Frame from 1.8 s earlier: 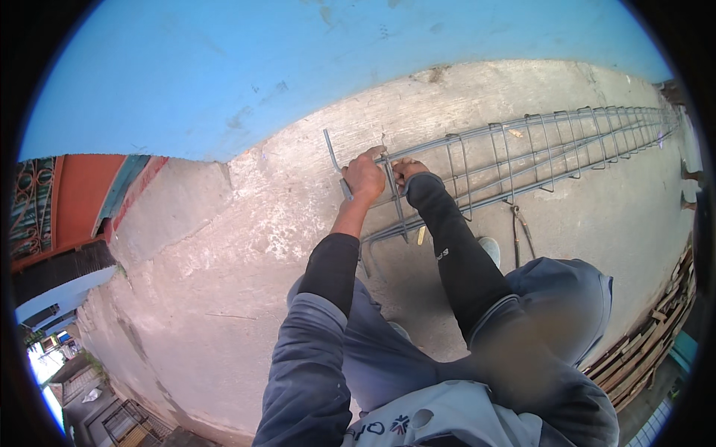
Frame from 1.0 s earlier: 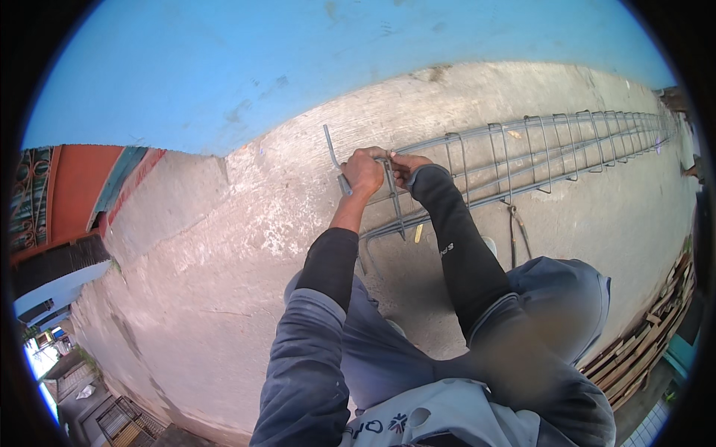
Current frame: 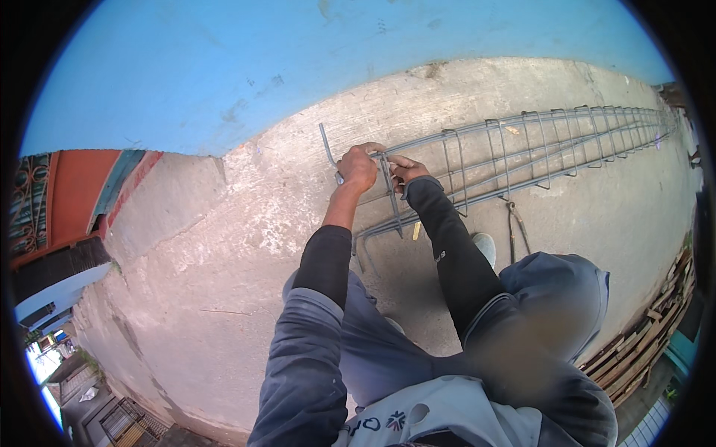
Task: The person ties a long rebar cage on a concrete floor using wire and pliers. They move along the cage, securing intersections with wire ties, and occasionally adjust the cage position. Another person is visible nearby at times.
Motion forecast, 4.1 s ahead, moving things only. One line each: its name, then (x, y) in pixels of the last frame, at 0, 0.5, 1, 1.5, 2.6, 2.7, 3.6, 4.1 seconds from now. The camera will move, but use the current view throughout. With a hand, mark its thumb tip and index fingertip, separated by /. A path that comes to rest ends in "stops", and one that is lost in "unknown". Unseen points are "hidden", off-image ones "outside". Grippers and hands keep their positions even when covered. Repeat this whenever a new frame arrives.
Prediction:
long steel rebar cage: (507, 159) (506, 159) (505, 157) (506, 157) (509, 157) (507, 158) (513, 156) (521, 155)
thin tie wire: (386, 158) (386, 158) (384, 155) (381, 158) (386, 156) (383, 156) (383, 162) (370, 152)
left hand: (371, 159)/(380, 151) (372, 158)/(381, 150) (369, 162)/(382, 155) (373, 162)/(383, 153) (377, 160)/(369, 148) (377, 159)/(369, 146) (381, 161)/(390, 150) (387, 155)/(375, 140)
right hand: (392, 166)/(386, 161) (392, 162)/(390, 160) (391, 153)/(392, 160) (385, 156)/(395, 165) (383, 156)/(388, 165) (383, 156)/(388, 164) (399, 165)/(403, 163) (389, 135)/(393, 128)

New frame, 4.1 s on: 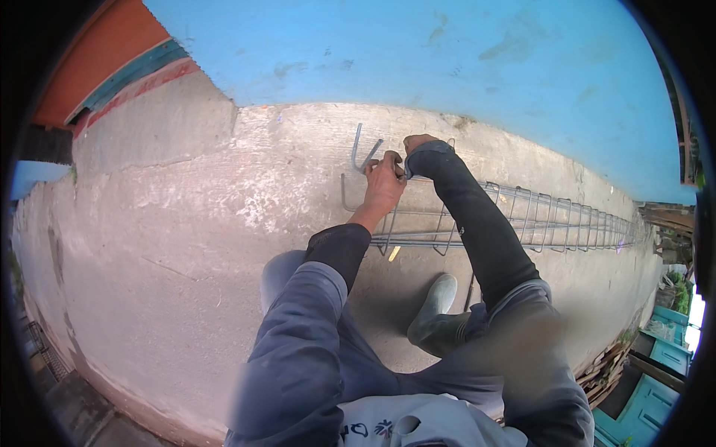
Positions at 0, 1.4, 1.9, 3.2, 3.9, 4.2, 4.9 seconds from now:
long steel rebar cage: (515, 218) (472, 209) (450, 213) (491, 227) stops
long-handled pliers: (469, 295) (476, 268) hidden hidden (619, 384) (649, 321) outside
thin tie wire: (403, 168) (415, 192) (415, 192) hidden hidden hidden hidden
left hand: (402, 176)/(399, 159) (364, 171)/(366, 174) (369, 179)/(371, 185) (396, 309)/(399, 315) (214, 364)/(238, 352) (93, 198)/(112, 214) (154, 7)/(157, 29)
right hand: (410, 160)/(415, 156) (466, 279)/(478, 260) (476, 280)/(477, 268) (536, 317)/(533, 313) (581, 372)/(573, 374) (592, 326)/(585, 315) outside

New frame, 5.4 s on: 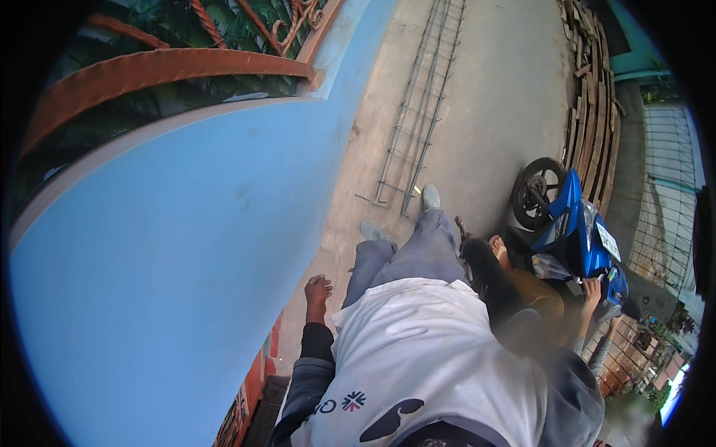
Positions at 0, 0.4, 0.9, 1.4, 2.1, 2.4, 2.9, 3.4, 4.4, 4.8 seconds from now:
long steel rebar cage: (422, 95) (422, 95) (422, 95) (403, 162) (399, 184) (395, 187) (394, 189) (401, 173) (404, 166) (403, 171)
long-handled pliers: (463, 235) (449, 210) (404, 178) (394, 178) (382, 179) (382, 180) (385, 181) (403, 186) (399, 184) (407, 189)
thin tie wire: hidden hidden hidden hidden hidden hidden hidden (399, 191) (396, 181) (408, 179)
left hand: (323, 276)/(324, 275) (338, 271)/(339, 272) (375, 221)/(377, 223) (378, 203)/(380, 203) stops
right hand: (462, 245)/(464, 240) (452, 222)/(451, 214) (416, 180)/(408, 173) (410, 178)/(399, 172) (388, 174)/(389, 171) (388, 174)/(389, 172) (396, 179)/(397, 177) (410, 191)/(410, 186) (414, 188)/(411, 185) (415, 194)/(416, 190)

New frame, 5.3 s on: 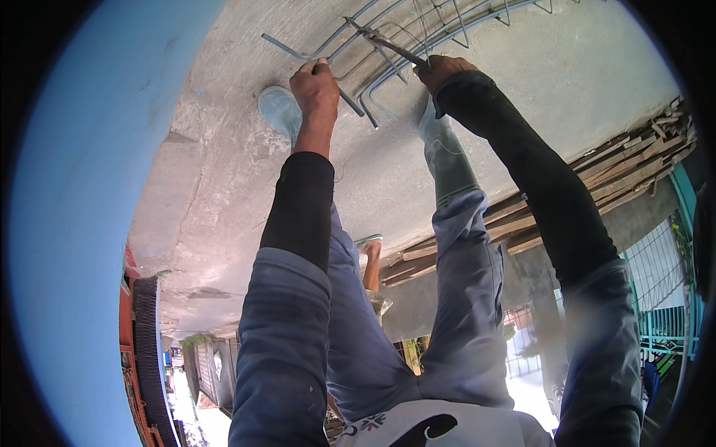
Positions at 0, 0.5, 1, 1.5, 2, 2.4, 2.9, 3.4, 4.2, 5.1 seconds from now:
long steel rebar cage: (427, 20) (429, 23) (429, 21) (420, 22) (423, 25) (424, 24) (405, 38) (429, 28) (424, 32) (418, 31)
long-handled pliers: (405, 54) (409, 57) (404, 63) (411, 34) (406, 47) (409, 45) (404, 30) (413, 50) (415, 67) (407, 96)
thin tie wire: (412, 34) (420, 37) (407, 47) (393, 58) (389, 76) (392, 69) (378, 62) hidden hidden (365, 127)
left hand: (323, 60)/(330, 66) (327, 60)/(331, 64) (325, 59)/(327, 63) (327, 57)/(329, 59) (323, 57)/(326, 63) (325, 57)/(328, 59) (324, 58)/(328, 62) (330, 52)/(335, 58) (330, 57)/(335, 61) (372, 86)/(375, 102)
right hand: (423, 70)/(428, 70) (428, 72)/(437, 74) (388, 78)/(407, 96) (432, 53)/(448, 52) (419, 63)/(426, 78) (410, 45)/(434, 74) (432, 34)/(439, 20) (421, 52)/(426, 83) (425, 63)/(407, 83) (410, 118)/(401, 116)

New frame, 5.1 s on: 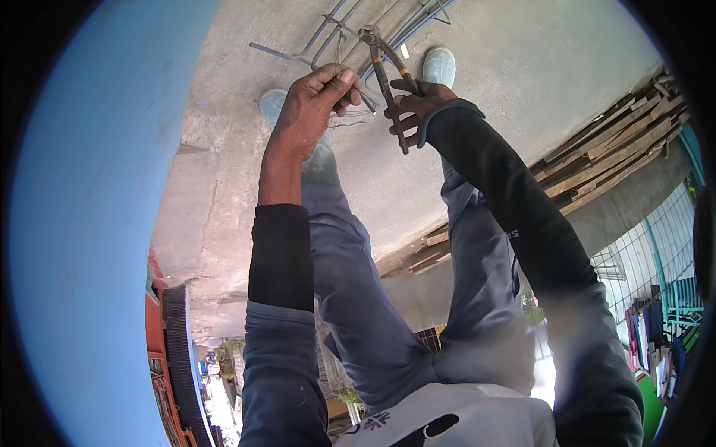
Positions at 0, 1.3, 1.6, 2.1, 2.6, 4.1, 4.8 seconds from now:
long steel rebar cage: (392, 11) (392, 11) (392, 11) (392, 11) (392, 11) (392, 11) outside
long-handled pliers: (392, 78) (437, 98) (438, 101) (427, 102) (460, 121) (455, 59) (442, 53)
thin tie wire: (354, 112) (392, 117) (394, 120) (387, 125) (383, 135) (419, 106) (446, 110)
left hand: (352, 73)/(359, 87) (392, 96)/(397, 108) (396, 97)/(399, 115) (391, 104)/(392, 119) (391, 116)/(383, 124) (420, 101)/(421, 116) (374, 79)/(372, 82)
right hand: (397, 98)/(391, 98) (454, 127)/(442, 96) (454, 126)/(441, 94) (446, 130)/(439, 101) (471, 166)/(460, 133) (441, 85)/(448, 73) (447, 107)/(444, 108)

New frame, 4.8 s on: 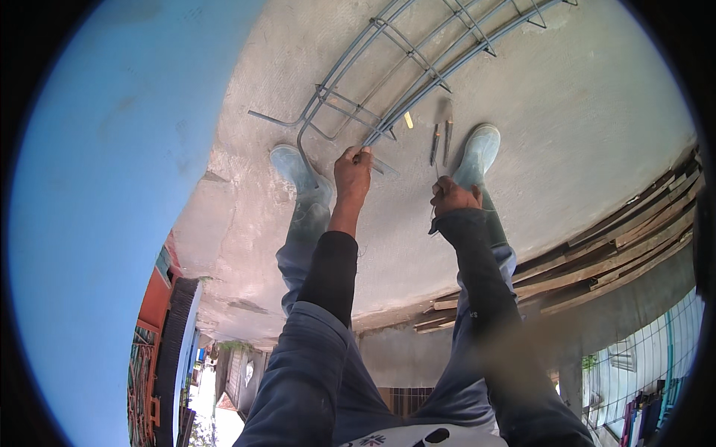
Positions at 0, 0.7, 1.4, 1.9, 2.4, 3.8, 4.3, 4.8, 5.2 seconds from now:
long steel rebar cage: (420, 45) (417, 53) (403, 60) (406, 60) (410, 57) (414, 60) stops
thin tie wire: (436, 190) (429, 193) (438, 47) (439, 46) (438, 81) (416, 129) (393, 133) (405, 115) (401, 150)
left hand: (368, 150)/(369, 152) (311, 130)/(324, 130) (315, 127)/(327, 132) (319, 133)/(328, 138) stops
right hand: (435, 188)/(436, 187) (422, 179)/(421, 185) (431, 50)/(430, 62) (427, 51)/(432, 63) (429, 84)/(437, 88) (416, 125)/(417, 125) (395, 126)/(399, 128) (407, 109)/(415, 114) (403, 133)/(412, 139)

